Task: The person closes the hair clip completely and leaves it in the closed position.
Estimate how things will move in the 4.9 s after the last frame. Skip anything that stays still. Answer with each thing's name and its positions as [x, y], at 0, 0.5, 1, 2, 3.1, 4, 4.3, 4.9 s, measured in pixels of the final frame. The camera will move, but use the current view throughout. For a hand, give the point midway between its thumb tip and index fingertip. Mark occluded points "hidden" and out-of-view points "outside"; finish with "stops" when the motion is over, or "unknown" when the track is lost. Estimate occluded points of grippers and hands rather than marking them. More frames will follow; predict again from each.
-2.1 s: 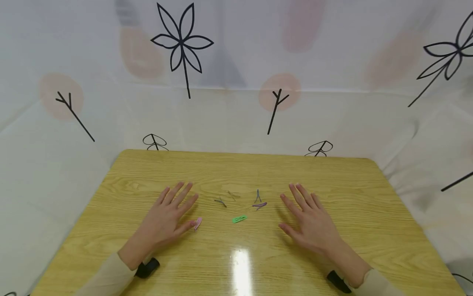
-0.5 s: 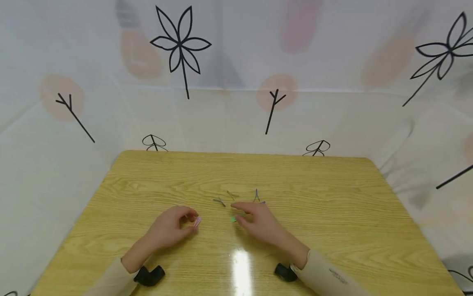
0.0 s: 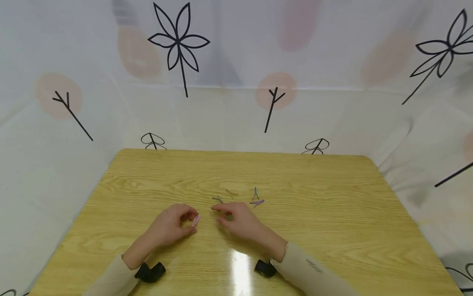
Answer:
right hand: [220, 214] [209, 218] stops

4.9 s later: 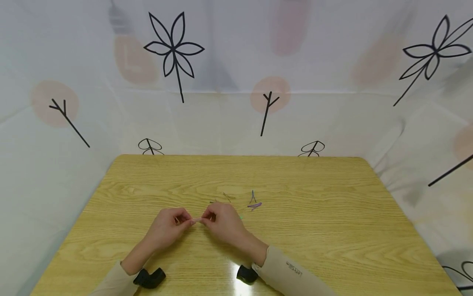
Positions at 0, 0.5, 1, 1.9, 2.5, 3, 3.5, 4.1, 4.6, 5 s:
left hand: [200, 223] [200, 225] [201, 226] [201, 228] [200, 226] [205, 220] [215, 219] [232, 221] [239, 224] [238, 223]
right hand: [207, 222] [207, 223] [207, 223] [207, 226] [208, 223] [218, 209] [235, 209] [244, 215] [245, 220] [245, 222]

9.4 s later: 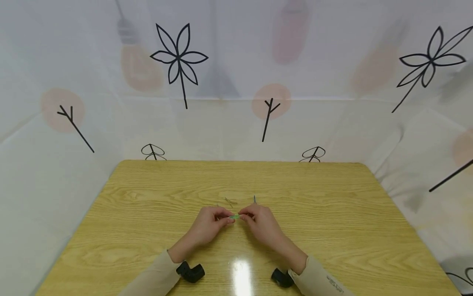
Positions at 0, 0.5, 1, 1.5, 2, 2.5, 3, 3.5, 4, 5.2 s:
green hair clip: [236, 217] [236, 218] [236, 219] [236, 222] [234, 224] [231, 228] [230, 233] stops
left hand: [241, 221] [241, 221] [241, 223] [238, 225] [237, 226] [234, 229] [233, 233] [232, 236] [233, 234] [250, 222]
right hand: [246, 217] [247, 219] [247, 220] [246, 224] [243, 226] [241, 232] [240, 235] [239, 238] [240, 234] [260, 220]

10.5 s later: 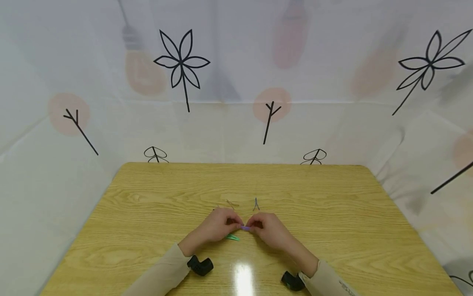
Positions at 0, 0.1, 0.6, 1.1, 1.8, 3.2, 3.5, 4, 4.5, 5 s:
left hand: [249, 228] [249, 229] [248, 231] [249, 229] [244, 219] [234, 199] stops
right hand: [255, 230] [255, 231] [255, 233] [255, 230] [254, 220] [244, 206] stops

